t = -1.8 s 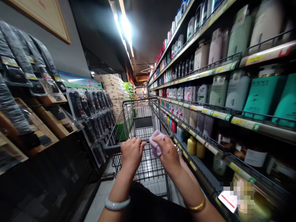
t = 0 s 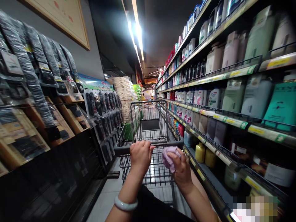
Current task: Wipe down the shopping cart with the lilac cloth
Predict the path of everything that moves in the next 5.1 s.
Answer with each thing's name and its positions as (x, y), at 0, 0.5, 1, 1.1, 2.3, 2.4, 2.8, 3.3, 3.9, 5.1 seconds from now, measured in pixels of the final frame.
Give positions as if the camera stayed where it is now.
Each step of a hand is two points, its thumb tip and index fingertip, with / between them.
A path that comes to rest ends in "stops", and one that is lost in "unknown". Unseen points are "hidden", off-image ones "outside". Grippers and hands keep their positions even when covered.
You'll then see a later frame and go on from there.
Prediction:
lilac cloth: (170, 158) (169, 158) (168, 161) (168, 160) (172, 155) (169, 157) (175, 153) (170, 157) (175, 146) (170, 150)
black wire shopping cart: (148, 139) (148, 139) (149, 139) (148, 138) (147, 139) (147, 139) (148, 139) (148, 139) (152, 136) (155, 137)
left hand: (153, 145)/(150, 149) (152, 144)/(149, 148) (152, 145)/(148, 148) (152, 144)/(149, 148) (153, 145)/(149, 148) (153, 145)/(149, 148) (153, 145)/(149, 148) (153, 144)/(149, 147) (157, 139)/(155, 142) (148, 144)/(144, 147)
right hand: (173, 159)/(168, 154) (171, 159)/(168, 153) (174, 160)/(168, 151) (173, 159)/(169, 151) (177, 155)/(175, 146) (175, 156)/(171, 148) (178, 154)/(178, 145) (175, 157)/(171, 149) (177, 145)/(177, 137) (173, 151)/(170, 142)

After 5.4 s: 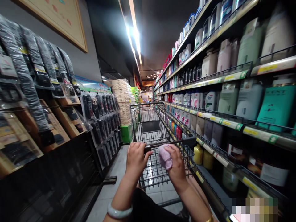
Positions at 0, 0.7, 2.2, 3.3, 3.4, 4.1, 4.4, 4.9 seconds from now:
lilac cloth: (165, 156) (176, 156) (182, 157) (174, 155) (165, 158) (155, 172) (155, 173) (161, 171)
right hand: (168, 156)/(165, 148) (178, 156)/(178, 150) (183, 157)/(183, 151) (175, 157)/(175, 149) (168, 161)/(167, 153) (155, 171)/(151, 166) (156, 170)/(151, 165) (164, 169)/(160, 164)

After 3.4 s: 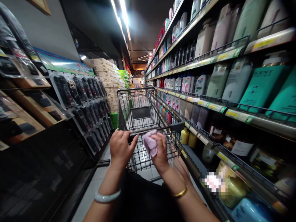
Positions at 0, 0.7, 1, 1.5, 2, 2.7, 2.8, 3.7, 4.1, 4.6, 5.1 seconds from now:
lilac cloth: (150, 142) (140, 156) (140, 157) (146, 155) (154, 149) (164, 144) (162, 150) (163, 145) (160, 158) (151, 161) (146, 167)
left hand: (137, 136)/(132, 135) (135, 136)/(132, 135) (135, 136)/(132, 135) (135, 136)/(132, 135) (132, 136)/(131, 135) (130, 136)/(130, 135) stops
right hand: (153, 145)/(152, 138) (140, 155)/(136, 151) (141, 154)/(136, 150) (149, 152)/(145, 148) (156, 149)/(154, 144) (166, 145)/(166, 139) (164, 150)/(163, 145) (165, 146)/(164, 140) (164, 157)/(161, 152) (154, 159)/(150, 155) (148, 164)/(143, 162)

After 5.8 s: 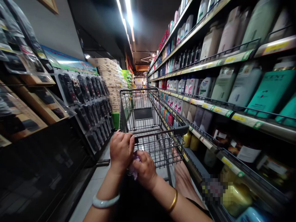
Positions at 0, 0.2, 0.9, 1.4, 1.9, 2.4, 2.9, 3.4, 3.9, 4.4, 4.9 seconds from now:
lilac cloth: (135, 166) (134, 173) (145, 160) (147, 155) (149, 154) (152, 148) (160, 147) (162, 149) (166, 152) (169, 147) (163, 141)
right hand: (131, 165)/(128, 163) (131, 171)/(129, 169) (146, 160)/(141, 156) (148, 156)/(144, 152) (148, 154)/(146, 150) (152, 149)/(150, 145) (160, 146)/(158, 142) (162, 149)/(160, 146) (166, 150)/(165, 147) (169, 149)/(169, 144) (165, 140)/(163, 135)

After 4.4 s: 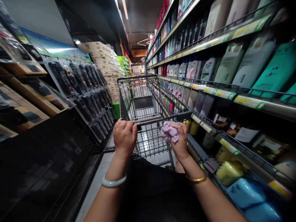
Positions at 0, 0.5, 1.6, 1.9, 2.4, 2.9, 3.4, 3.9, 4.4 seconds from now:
lilac cloth: (169, 131) (163, 126) (154, 112) (144, 117) (141, 119) (144, 121) (138, 124) (146, 115) (151, 112)
black wire shopping cart: (148, 116) (146, 114) (147, 114) (146, 116) (146, 117) (143, 119) (143, 117) (143, 112) (145, 111)
left hand: (136, 125)/(136, 123) (132, 119)/(132, 120) (135, 120)/(136, 121) (136, 121)/(136, 121) (135, 125)/(137, 126) (132, 127)/(135, 126) (120, 114)/(123, 127) (130, 108)/(132, 118) (135, 108)/(137, 119)
right hand: (168, 133)/(168, 128) (165, 125)/(163, 121) (154, 110)/(148, 108) (142, 116)/(134, 115) (144, 123)/(134, 123) (144, 120)/(137, 120) (137, 129)/(134, 120) (144, 117)/(143, 112) (150, 113)/(148, 110)

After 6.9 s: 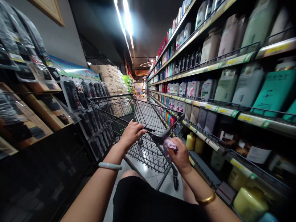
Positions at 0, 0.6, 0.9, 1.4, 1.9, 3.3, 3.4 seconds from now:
lilac cloth: (169, 147) (171, 148) (172, 148) (171, 142) (171, 146) (177, 142) (174, 145)
black wire shopping cart: (139, 126) (142, 125) (144, 125) (145, 126) (142, 132) (148, 125) (146, 126)
left hand: (146, 130)/(143, 131) (152, 126)/(149, 128) (154, 124)/(152, 126) (157, 123)/(154, 125) (157, 127)/(154, 128) (167, 127)/(162, 128) (168, 127)/(162, 128)
right hand: (170, 144)/(168, 141) (174, 144)/(173, 141) (174, 143)/(174, 140) (168, 134)/(166, 124) (167, 140)/(169, 132) (178, 145)/(176, 139) (176, 148)/(171, 143)

